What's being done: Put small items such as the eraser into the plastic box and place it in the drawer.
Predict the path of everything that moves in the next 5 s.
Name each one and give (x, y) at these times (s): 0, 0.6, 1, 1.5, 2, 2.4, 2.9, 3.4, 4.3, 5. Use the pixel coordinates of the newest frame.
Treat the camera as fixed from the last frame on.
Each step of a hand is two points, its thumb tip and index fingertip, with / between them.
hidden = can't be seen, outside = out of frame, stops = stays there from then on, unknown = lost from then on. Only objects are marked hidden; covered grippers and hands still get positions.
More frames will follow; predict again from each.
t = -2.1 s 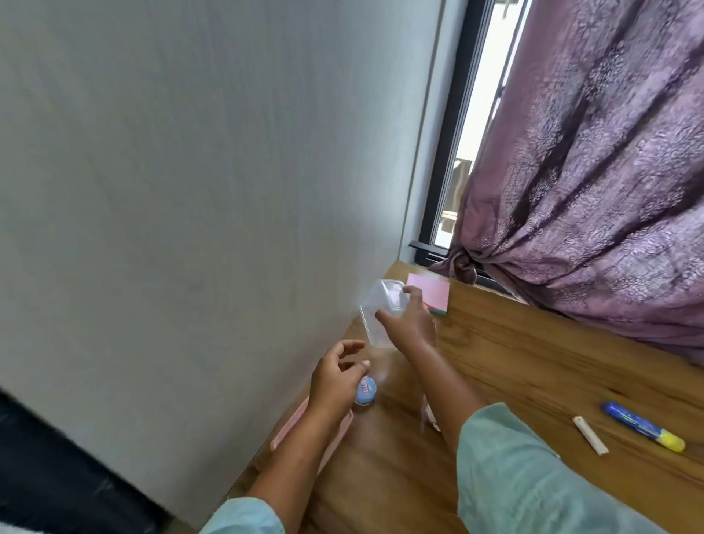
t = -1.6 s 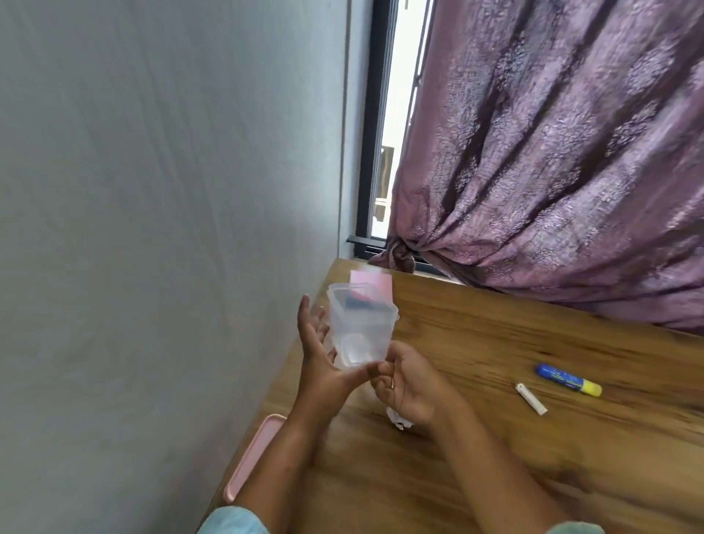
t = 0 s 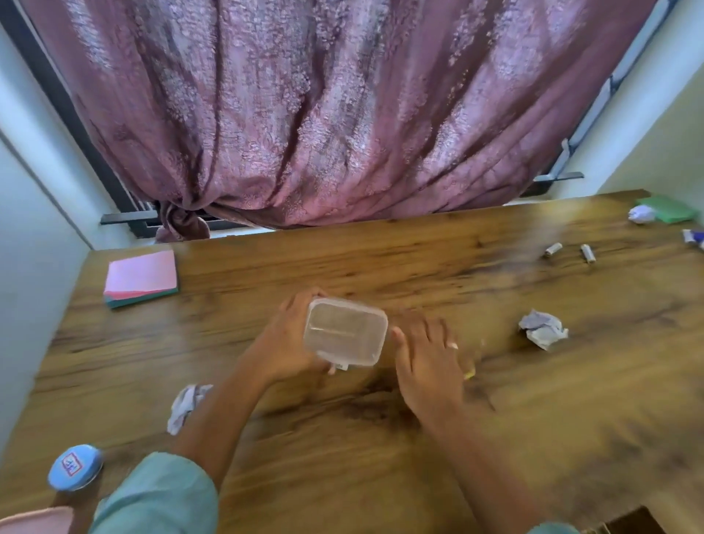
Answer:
clear plastic box: (345, 333) (288, 307) (297, 326) (312, 325) (337, 318) (490, 267) (519, 251) (528, 229) stops
white battery: (335, 332) (335, 332) (350, 367) (389, 338) (427, 310) (456, 289) (489, 273) (492, 262) (497, 245) (500, 246)
white battery: (587, 253) (587, 253) (587, 253) (587, 253) (587, 253) (587, 253) (587, 253) (553, 251) (496, 248) (495, 250)
white battery: (553, 250) (553, 250) (553, 250) (553, 250) (553, 250) (553, 250) (553, 250) (553, 250) (553, 250) (506, 245)
blue glue stick with yellow cap: (469, 371) (412, 351) stops
left hand: (336, 370)/(327, 296) (310, 332)/(260, 306) (312, 359)/(267, 327) (315, 373)/(287, 336) (337, 370)/(310, 327) (497, 302)/(464, 260) (532, 275)/(492, 244) (534, 250)/(503, 218) (526, 250)/(497, 215) (533, 245)/(496, 216)
right hand: (396, 327)/(399, 311) (338, 384)/(347, 344) (348, 369)/(344, 364) (298, 341)/(298, 348) (313, 352)/(303, 326) (552, 249)/(545, 241) (594, 289)/(604, 274) (578, 246)/(578, 247) (565, 214)/(556, 209) (566, 201)/(559, 197)

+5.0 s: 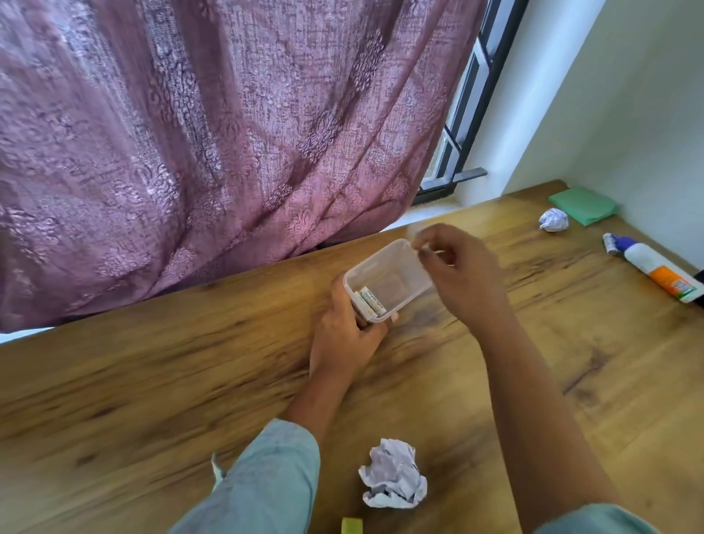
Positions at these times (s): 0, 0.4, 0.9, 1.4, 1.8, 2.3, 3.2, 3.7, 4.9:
clear plastic box: (388, 281) (382, 280) (390, 282) (344, 310) (306, 387) (332, 341) (539, 273) (545, 245) (549, 308)
white battery: (363, 306) (365, 305) (368, 304) (327, 344) (286, 427) hidden hidden hidden hidden
white battery: (368, 303) (371, 303) (372, 295) (336, 324) (306, 394) hidden hidden hidden hidden
white battery: (375, 299) (379, 300) (379, 293) (344, 322) (314, 392) hidden hidden hidden hidden
white battery: (609, 243) (609, 243) (609, 243) (609, 243) (609, 243) (609, 243) (609, 243) (609, 243) (664, 307)
blue glue stick with yellow cap: (352, 526) (352, 526) (352, 526) (352, 526) outside (441, 509) stops
left hand: (395, 311)/(345, 268) (390, 314)/(348, 270) (397, 314)/(350, 267) (360, 349)/(309, 310) (322, 442)/(274, 391) (354, 382)/(297, 339) (550, 296)/(507, 268) (552, 267)/(515, 237) (556, 349)/(511, 295)
right hand: (423, 248)/(411, 246) (390, 281)/(376, 281) (467, 375)/(463, 363) (473, 508)/(470, 485) (456, 423)/(453, 411) (549, 424)/(527, 415) (621, 323)/(624, 307) (592, 245)/(607, 228) (699, 308)/(677, 309)

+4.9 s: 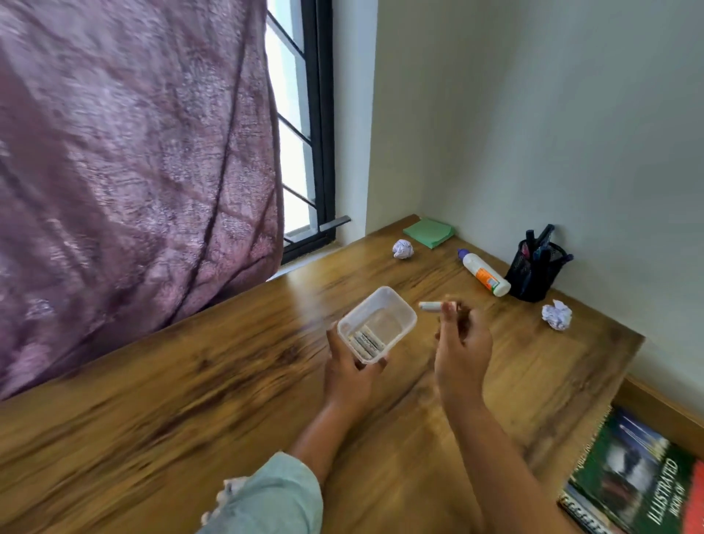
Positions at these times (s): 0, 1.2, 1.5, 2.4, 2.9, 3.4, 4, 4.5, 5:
clear plastic box: (376, 325) outside outside hidden hidden hidden hidden hidden hidden
white battery: (433, 306) outside outside hidden hidden hidden hidden hidden hidden
left hand: (387, 357)/(347, 321) outside outside unknown
right hand: (447, 302)/(439, 306) (115, 449)/(82, 452) outside unknown

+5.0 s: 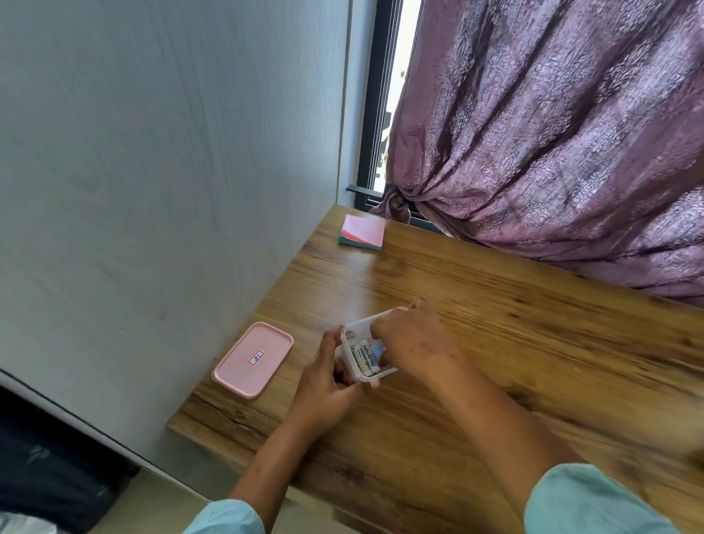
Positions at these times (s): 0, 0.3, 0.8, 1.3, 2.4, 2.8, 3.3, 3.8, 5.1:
clear plastic box: (370, 346) (370, 346) (370, 346) (371, 346) (364, 337) (370, 340) (361, 343) (247, 345) (285, 345)
pink box lid: (253, 359) (253, 359) (253, 359) (253, 359) (253, 359) (253, 359) (253, 359) (282, 349) (350, 286)
small round blue tin: (377, 351) (377, 349) (376, 348) (384, 321) (387, 338) (388, 344) (376, 347) (265, 338) (309, 352)
left hand: (381, 379)/(355, 329) (382, 380)/(354, 328) (381, 377)/(355, 329) (376, 375)/(350, 328) (376, 371)/(345, 328) (379, 371)/(348, 326) (366, 375)/(331, 330) (274, 376)/(217, 359) (284, 373)/(256, 337)
right hand: (383, 349)/(377, 338) (380, 349)/(369, 333) (378, 345)/(361, 339) (379, 323)/(366, 316) (386, 324)/(381, 317) (397, 322)/(371, 303) (365, 293)/(354, 292) (287, 354)/(274, 326) (342, 295)/(355, 293)

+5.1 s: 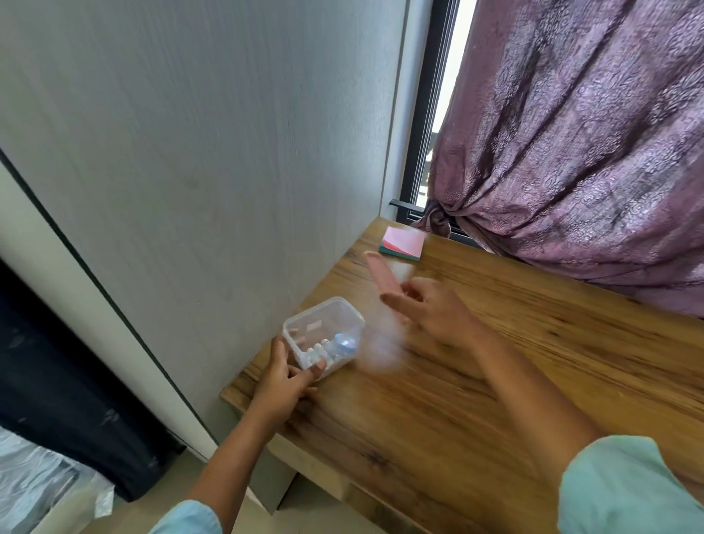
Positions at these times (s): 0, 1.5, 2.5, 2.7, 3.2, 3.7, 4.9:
clear plastic box: (324, 336) (343, 340) (345, 340) (345, 340) (444, 364) outside hidden
pink box lid: (386, 284) (346, 317) (348, 318) (348, 318) (458, 342) outside hidden
left hand: (322, 360)/(300, 327) (331, 291)/(323, 300) (328, 289)/(333, 298) (328, 288)/(331, 296) (444, 296)/(446, 316) outside outside
right hand: (379, 292)/(390, 293) (349, 328)/(354, 293) (378, 299)/(370, 310) (376, 299)/(369, 312) (505, 352)/(498, 337) outside unknown

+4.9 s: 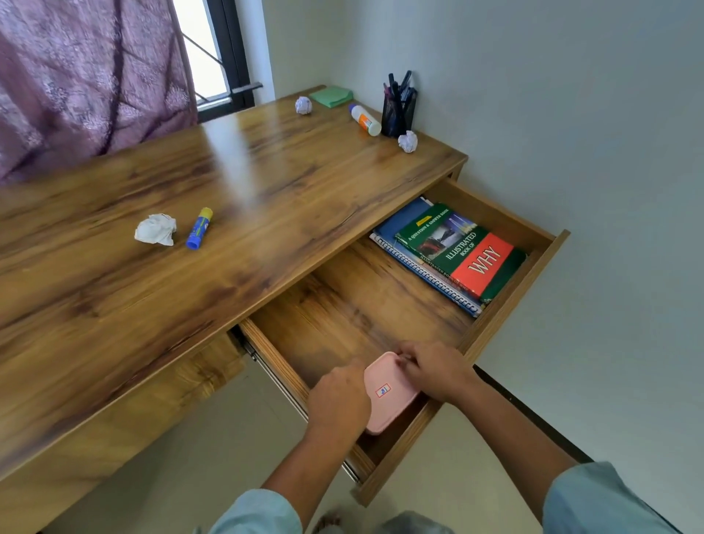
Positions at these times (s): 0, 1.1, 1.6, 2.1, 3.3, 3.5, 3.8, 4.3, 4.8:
clear plastic box: (387, 399) (332, 353) (332, 353) (332, 353) (332, 353) (332, 353) (332, 353) hidden hidden
pink box lid: (386, 390) (328, 347) (328, 347) (328, 347) (328, 347) (328, 347) (328, 347) hidden hidden
wooden desk drawer: (401, 314) (443, 294) (426, 285) (402, 275) (399, 268) (396, 264) (386, 260) (371, 254) (375, 245)
left hand: (358, 375)/(360, 368) (383, 412)/(343, 398) (394, 374)/(319, 353) (370, 354)/(366, 323) (424, 281)/(401, 258) (416, 274)/(392, 248) (391, 257)/(378, 225) (355, 243)/(343, 210) (351, 227)/(337, 216)
right hand: (396, 351)/(392, 345) (453, 315)/(433, 302) (426, 321)/(409, 275) (397, 297)/(381, 278) (450, 272)/(425, 222) (441, 269)/(418, 214) (415, 244)/(413, 187) (411, 223)/(395, 201) (407, 219)/(394, 196)

